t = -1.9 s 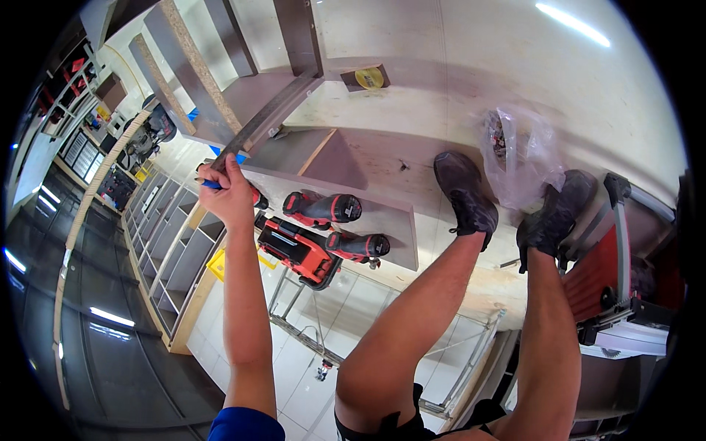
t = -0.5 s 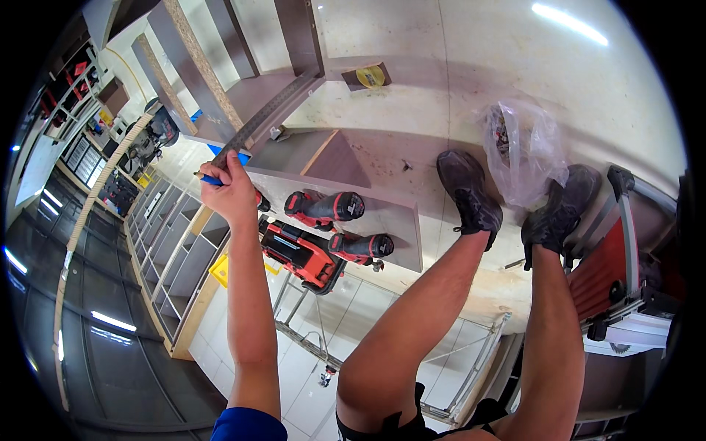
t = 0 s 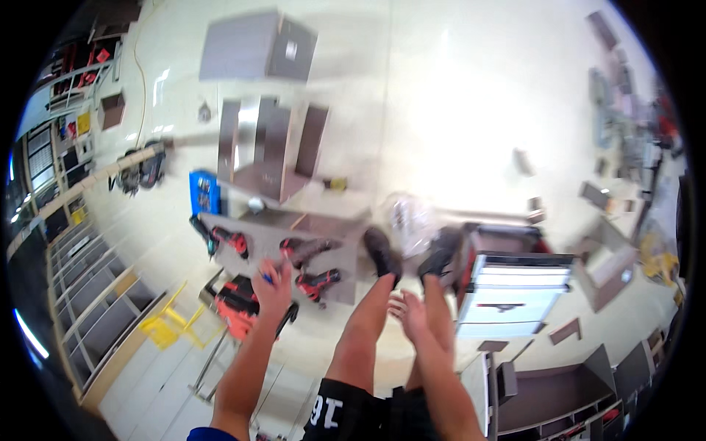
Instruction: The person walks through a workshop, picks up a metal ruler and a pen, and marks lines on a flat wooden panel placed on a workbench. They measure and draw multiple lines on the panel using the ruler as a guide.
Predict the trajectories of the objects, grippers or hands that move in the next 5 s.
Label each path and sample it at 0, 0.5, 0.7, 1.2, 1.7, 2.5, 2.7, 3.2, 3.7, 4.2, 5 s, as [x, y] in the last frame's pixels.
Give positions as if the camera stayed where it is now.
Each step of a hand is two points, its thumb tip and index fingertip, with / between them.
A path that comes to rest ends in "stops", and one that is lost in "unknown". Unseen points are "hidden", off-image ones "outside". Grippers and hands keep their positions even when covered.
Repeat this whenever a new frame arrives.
metal ruler: [325, 262] [413, 402] [410, 438] outside outside [598, 433] [613, 421] hidden hidden [608, 410] [602, 410]
red and blue pencil: [268, 279] [302, 353] [296, 374] outside outside [604, 434] outside hidden [618, 416] [600, 415] [596, 416]
left hand: [283, 265]/[272, 278] [338, 364]/[304, 367] [353, 387]/[312, 384] outside outside [602, 432]/[603, 430] [612, 422]/[614, 420] unknown
right hand: [408, 298]/[399, 296] [478, 421]/[467, 412] outside outside outside [603, 439]/[604, 436] outside unknown

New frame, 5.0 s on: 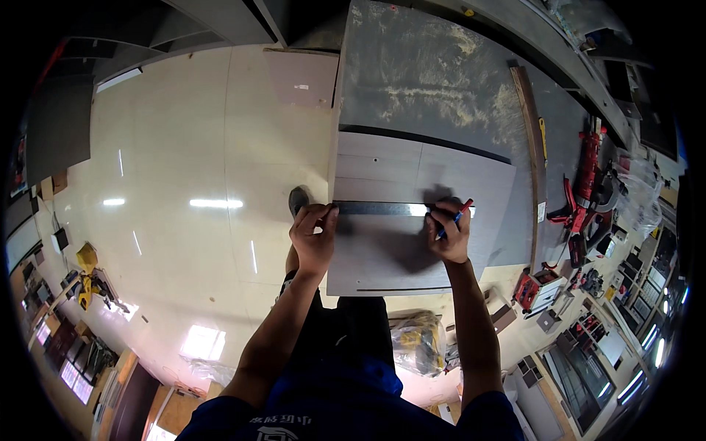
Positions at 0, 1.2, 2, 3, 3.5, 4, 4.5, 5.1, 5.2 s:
metal ruler: [403, 209] [406, 203] [410, 189] stops
red and blue pencil: [457, 217] [457, 214] [458, 199] [459, 201] [459, 201] [458, 201] stops
left hand: [334, 210]/[330, 212] [329, 195]/[327, 195] [327, 185]/[324, 182] [330, 186]/[327, 188] [332, 186]/[328, 189] [328, 187]/[326, 189] stops
right hand: [432, 217]/[435, 215] [430, 213]/[437, 214] [433, 202]/[438, 200] stops

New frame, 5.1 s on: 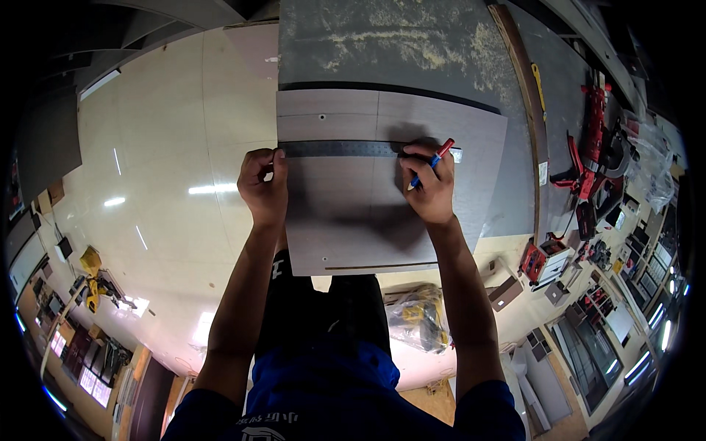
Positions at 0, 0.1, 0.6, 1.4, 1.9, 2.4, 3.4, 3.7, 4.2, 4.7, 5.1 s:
red and blue pencil: [432, 163] [432, 163] [433, 167] [401, 150] [403, 153] [402, 150] [416, 169] [421, 171] [402, 164] [381, 156] [384, 155]
left hand: [278, 154]/[277, 158] [278, 155]/[277, 158] [283, 154]/[281, 157] [280, 145]/[275, 149] [346, 197]/[354, 164] [339, 191]/[346, 147] [310, 200]/[297, 150] [315, 196]/[299, 150] [311, 190]/[294, 149] [348, 198]/[340, 143] [354, 196]/[352, 143]
right hand: [408, 166]/[406, 162] [408, 166]/[406, 162] [411, 166]/[410, 162] [386, 181]/[389, 160] [388, 181]/[388, 163] [387, 180]/[388, 164] [404, 190]/[404, 185] [405, 195]/[405, 189] [395, 187]/[397, 182] [384, 179]/[384, 169] [383, 174]/[384, 164]

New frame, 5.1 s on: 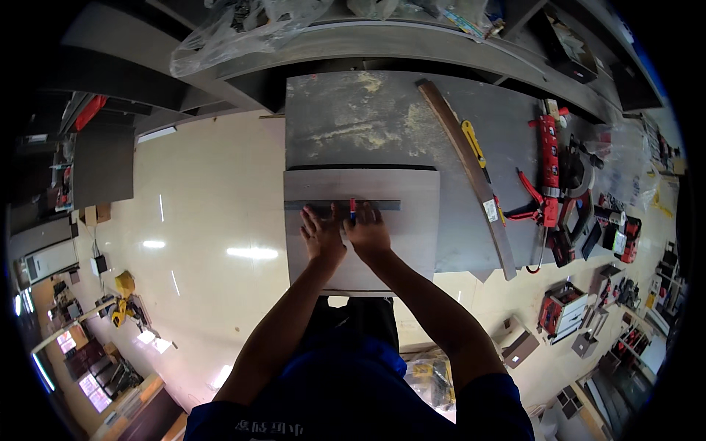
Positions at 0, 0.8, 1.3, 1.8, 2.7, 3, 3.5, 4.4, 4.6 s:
metal ruler: [342, 205] [342, 205] [345, 205] [324, 229] [347, 219] [346, 214] [345, 208] stops
red and blue pencil: [353, 211] [406, 174] [377, 201] [348, 271] [378, 231] [380, 224] [384, 215] stops
left hand: [337, 241]/[334, 204] [336, 240]/[334, 203] [335, 236]/[334, 202] [329, 222]/[332, 226] [284, 223]/[282, 217] [291, 215]/[291, 215] [291, 210]/[290, 206] stops
right hand: [352, 224]/[353, 217] [399, 186]/[411, 164] [380, 212]/[386, 200] [350, 273]/[352, 269] [373, 229]/[376, 216] [373, 223]/[376, 211] [372, 214]/[381, 203] stops

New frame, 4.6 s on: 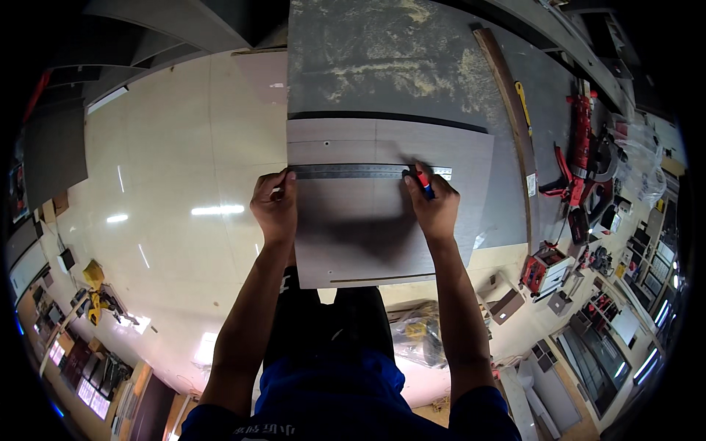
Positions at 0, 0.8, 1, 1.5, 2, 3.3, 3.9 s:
red and blue pencil: [425, 184] [421, 190] [414, 193] stops

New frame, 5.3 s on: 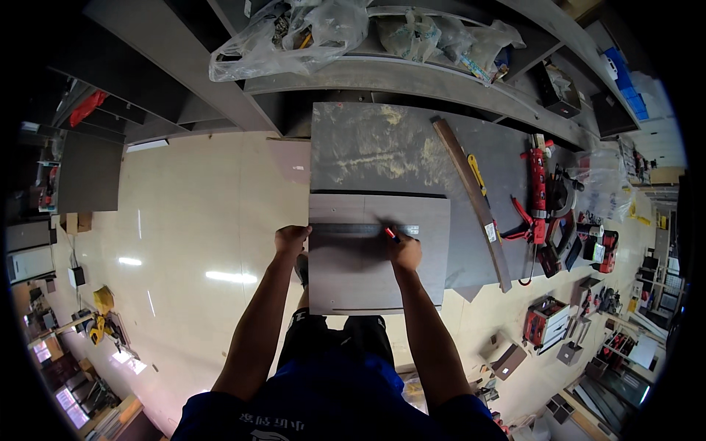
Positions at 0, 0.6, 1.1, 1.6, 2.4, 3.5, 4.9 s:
metal ruler: [365, 230] [363, 231] [364, 229] [361, 226] [359, 227] [352, 228] [351, 227]
red and blue pencil: [392, 235] [387, 235] [389, 232] [383, 232] [422, 217] [408, 218] [407, 216]
left hand: [309, 228]/[306, 233] [309, 228]/[306, 231] [327, 230]/[309, 232] [339, 229]/[308, 228] stops
right hand: [389, 234]/[395, 230] [387, 235]/[391, 229] [388, 237]/[392, 228] [381, 234]/[387, 227] [414, 208]/[406, 213] [394, 213]/[401, 219] [393, 212]/[400, 219]

